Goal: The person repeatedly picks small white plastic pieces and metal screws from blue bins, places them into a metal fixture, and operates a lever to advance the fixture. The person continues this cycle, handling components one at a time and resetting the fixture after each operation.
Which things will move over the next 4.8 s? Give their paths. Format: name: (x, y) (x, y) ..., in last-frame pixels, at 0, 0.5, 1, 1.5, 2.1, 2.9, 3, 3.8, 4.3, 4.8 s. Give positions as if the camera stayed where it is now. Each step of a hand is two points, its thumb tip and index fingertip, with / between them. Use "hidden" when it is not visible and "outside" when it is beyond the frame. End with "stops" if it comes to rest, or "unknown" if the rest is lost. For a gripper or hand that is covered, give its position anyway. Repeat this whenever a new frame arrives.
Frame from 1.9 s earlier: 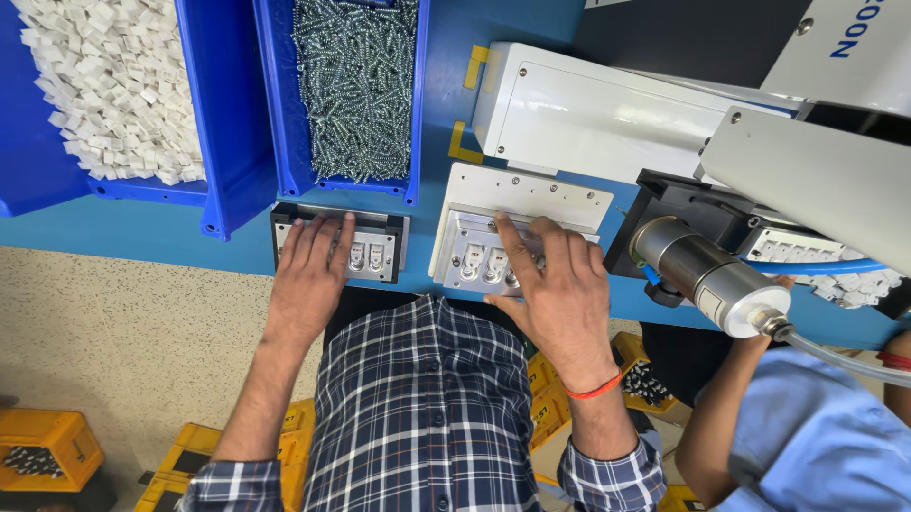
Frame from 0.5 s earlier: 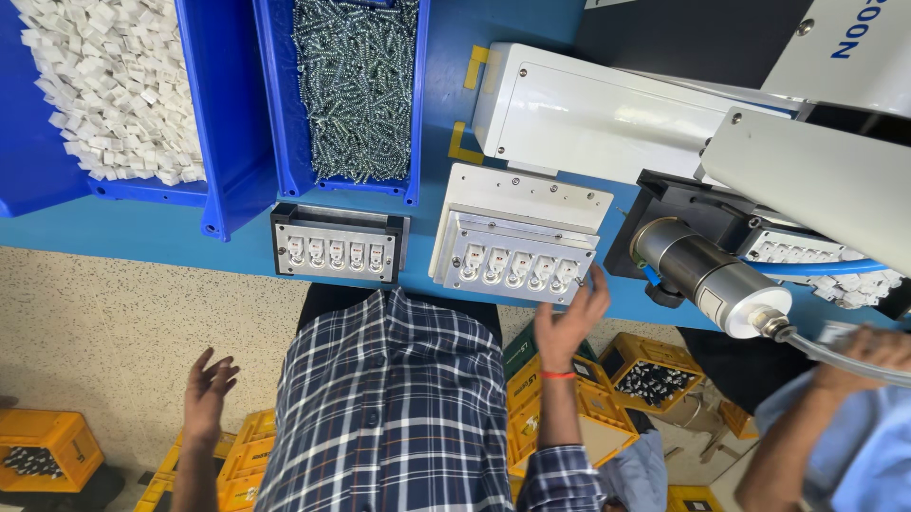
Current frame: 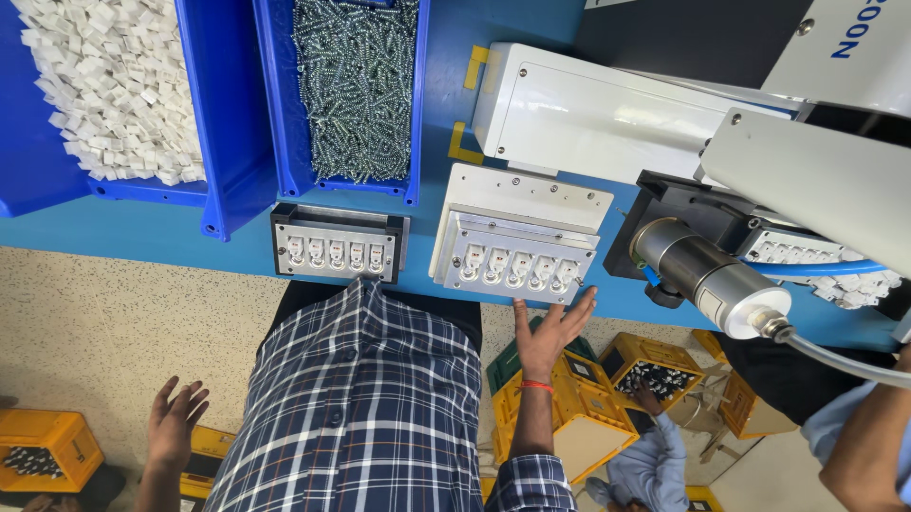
small metal springs: hidden hidden hidden hidden hidden hidden hidden (326, 113) (302, 277) (286, 363)
left hand: (187, 373)/(178, 357) (236, 376)/(224, 362) (226, 373)/(219, 358) (206, 328)/(193, 307) (176, 309)/(178, 301) (352, 114)/(374, 85) (350, 111)/(368, 87) (340, 119)/(338, 122) (302, 276)/(332, 287) (278, 356)/(297, 381)
right hand: (516, 300)/(565, 283) (517, 301)/(567, 285) (516, 315)/(559, 299) (502, 320)/(559, 300) (504, 297)/(563, 293) (512, 322)/(559, 295) (513, 324)/(560, 295) (514, 326)/(545, 298) (396, 371)/(408, 347) (300, 378)/(310, 359)

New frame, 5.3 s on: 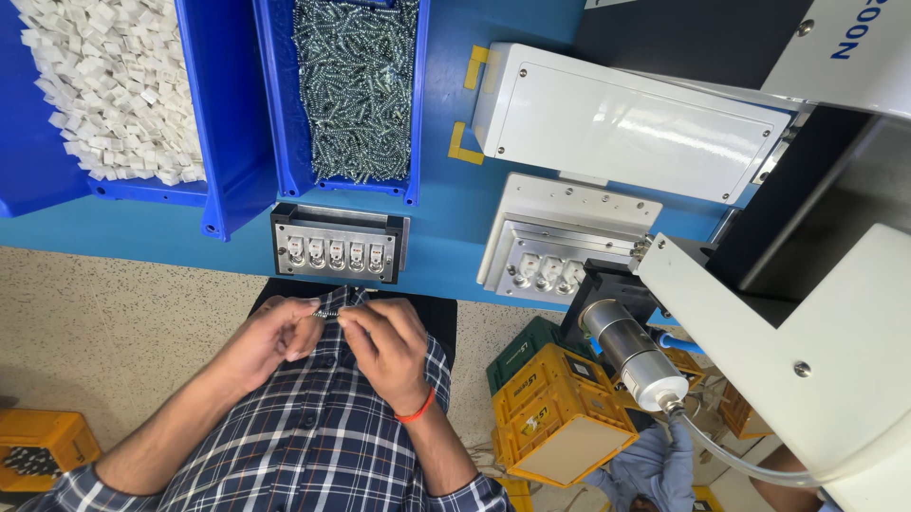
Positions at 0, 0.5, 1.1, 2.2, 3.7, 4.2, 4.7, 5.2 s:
small metal springs: (322, 313) (295, 289) (302, 291) (298, 296) hidden hidden hidden hidden
left hand: (308, 302)/(285, 348) (287, 291)/(299, 310) (297, 297)/(317, 303) (292, 300)/(292, 289) (281, 286)/(290, 261) (274, 283)/(285, 261) (269, 284)/(280, 261) (256, 287)/(265, 268)
right hand: (339, 324)/(345, 314) (371, 283)/(378, 275) (342, 294)/(347, 273) (315, 304)/(312, 283) (315, 261)/(326, 254) (333, 268)/(344, 264) (321, 252)/(336, 242) (340, 147)/(335, 136)

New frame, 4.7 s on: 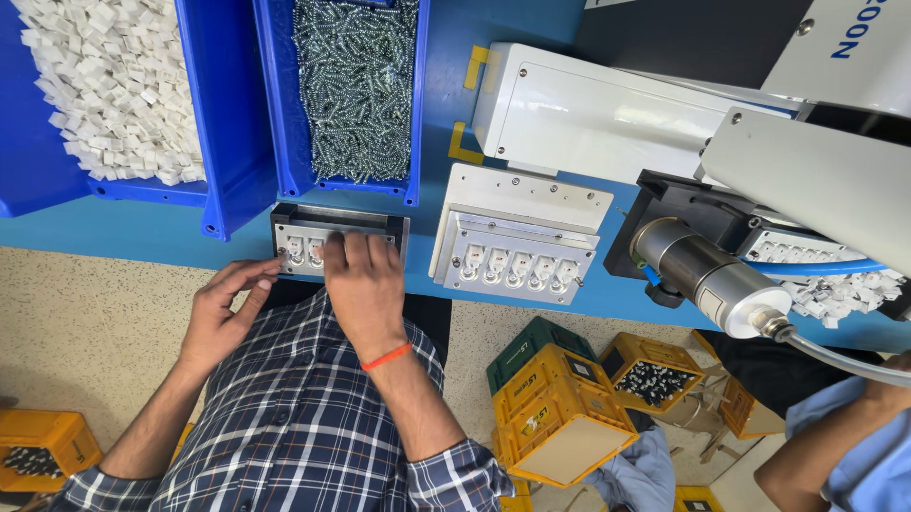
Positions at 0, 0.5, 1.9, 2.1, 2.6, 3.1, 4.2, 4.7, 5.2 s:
small tangle of metal springs: hidden hidden (278, 288) (276, 294) (277, 293) (297, 205) (240, 276) (220, 276) (242, 277)
left hand: (269, 284)/(280, 261) (256, 287)/(264, 268) (283, 287)/(273, 270) (281, 291)/(269, 273) (271, 303)/(285, 286) (309, 205)/(321, 194) (221, 283)/(218, 265) (207, 286)/(202, 270) (227, 284)/(226, 266)
right hand: (321, 252)/(336, 242) (340, 147)/(336, 135) (315, 298)/(295, 274) (271, 313)/(287, 285) (293, 322)/(288, 301) (364, 266)/(373, 253) (301, 282)/(296, 265) (321, 272)/(315, 257) (312, 265)/(312, 263)

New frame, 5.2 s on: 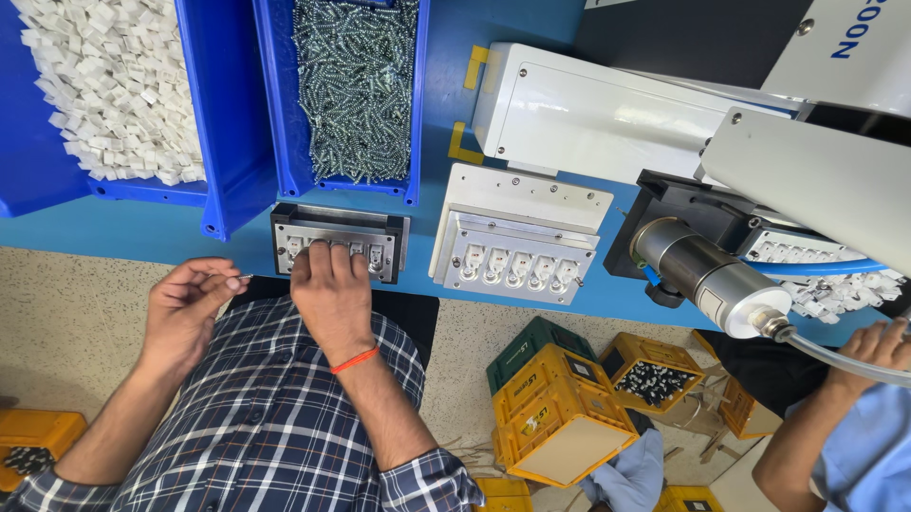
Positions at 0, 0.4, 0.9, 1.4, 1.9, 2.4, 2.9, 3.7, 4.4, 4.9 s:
small tangle of metal springs: (243, 277) (242, 277) (244, 276) (241, 276) (266, 286) hidden hidden hidden hidden hidden
handful of small white plastic pieces: hidden hidden hidden hidden hidden hidden hidden (114, 210) (274, 306) (257, 301)
left hand: (229, 284)/(228, 266) (229, 285)/(228, 267) (229, 283)/(229, 266) (228, 282)/(228, 265) (256, 288)/(261, 269) (196, 265)/(193, 253) (207, 149)/(176, 85) (84, 195)/(125, 233) (274, 293)/(298, 295) (247, 284)/(270, 288)
right hand: (314, 266)/(314, 264) (313, 268)/(313, 262) (311, 268)/(313, 262) (313, 261)/(314, 254) (275, 297)/(275, 289) (297, 268)/(295, 259) (287, 285)/(296, 264) (271, 335)/(285, 295) (358, 279)/(362, 265) (376, 267)/(377, 256)

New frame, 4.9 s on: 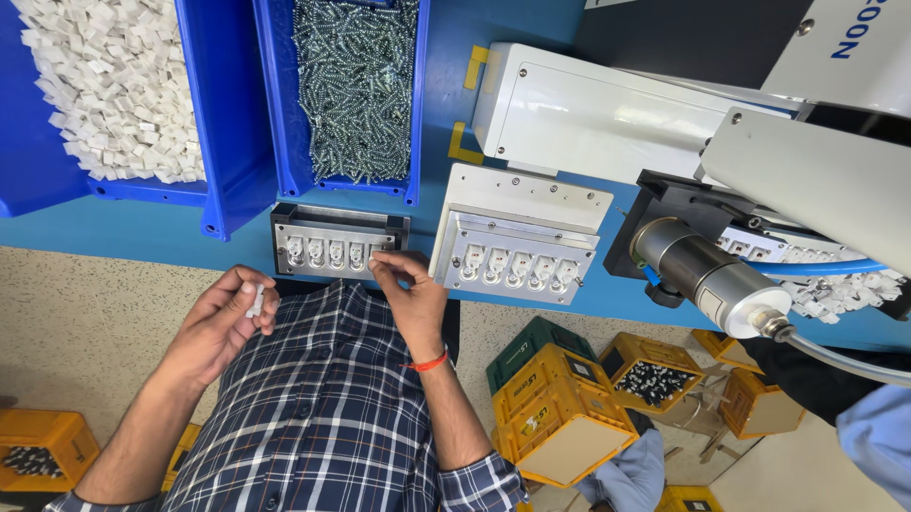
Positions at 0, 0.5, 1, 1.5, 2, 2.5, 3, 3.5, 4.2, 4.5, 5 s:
handful of small white plastic pieces: (256, 302) (265, 293) (278, 293) (286, 275) (268, 283) (269, 292) (281, 290) (262, 292) (271, 280) (274, 288) (256, 291)
left hand: (246, 284)/(269, 288) (259, 290)/(277, 281) (291, 300)/(299, 288) (290, 271)/(309, 269) (259, 271)/(278, 272) (253, 268)/(279, 280) (282, 278)/(306, 264) (254, 269)/(277, 272) (275, 278)/(282, 273) (271, 276)/(289, 264) (248, 268)/(266, 269)
right hand: (375, 267)/(377, 256) (375, 259)/(376, 250) (326, 301)/(333, 278) (345, 276)/(344, 264) (355, 258)/(355, 248) (310, 282)/(317, 260) (339, 259)/(338, 247) (335, 253)/(333, 246) (289, 297)/(284, 286) (315, 269)/(314, 257) (313, 256)/(312, 247)

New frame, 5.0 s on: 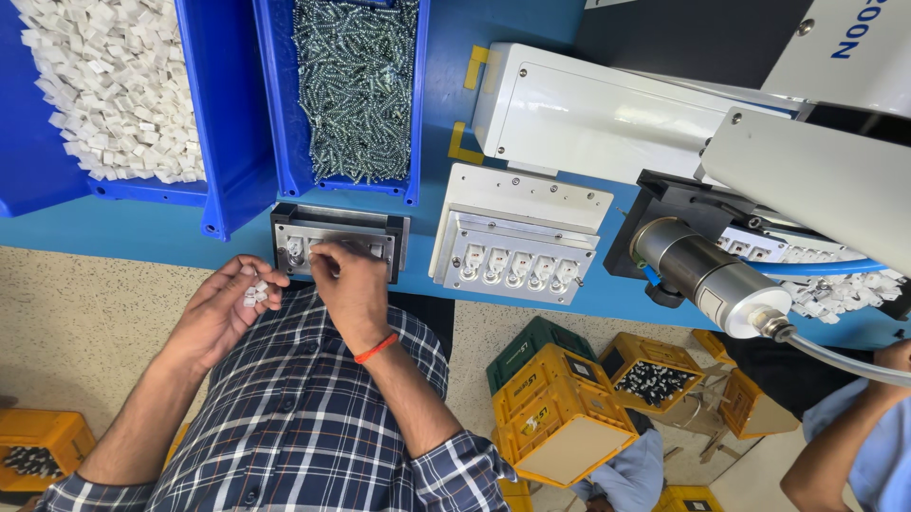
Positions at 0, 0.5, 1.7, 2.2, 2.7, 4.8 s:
white plastic switch housing: (295, 247) (295, 247) hidden hidden (258, 261) hidden
left hand: (249, 268)/(267, 269) (243, 278)/(267, 265) (75, 218)/(28, 182) (277, 270)/(272, 245) (296, 292)/(288, 253) (152, 272)/(162, 252)
right hand: (313, 256)/(313, 247) (315, 252)/(313, 248) (291, 254)/(288, 248) (296, 249)/(298, 240) (351, 284)/(360, 258) (891, 308)/(884, 306)

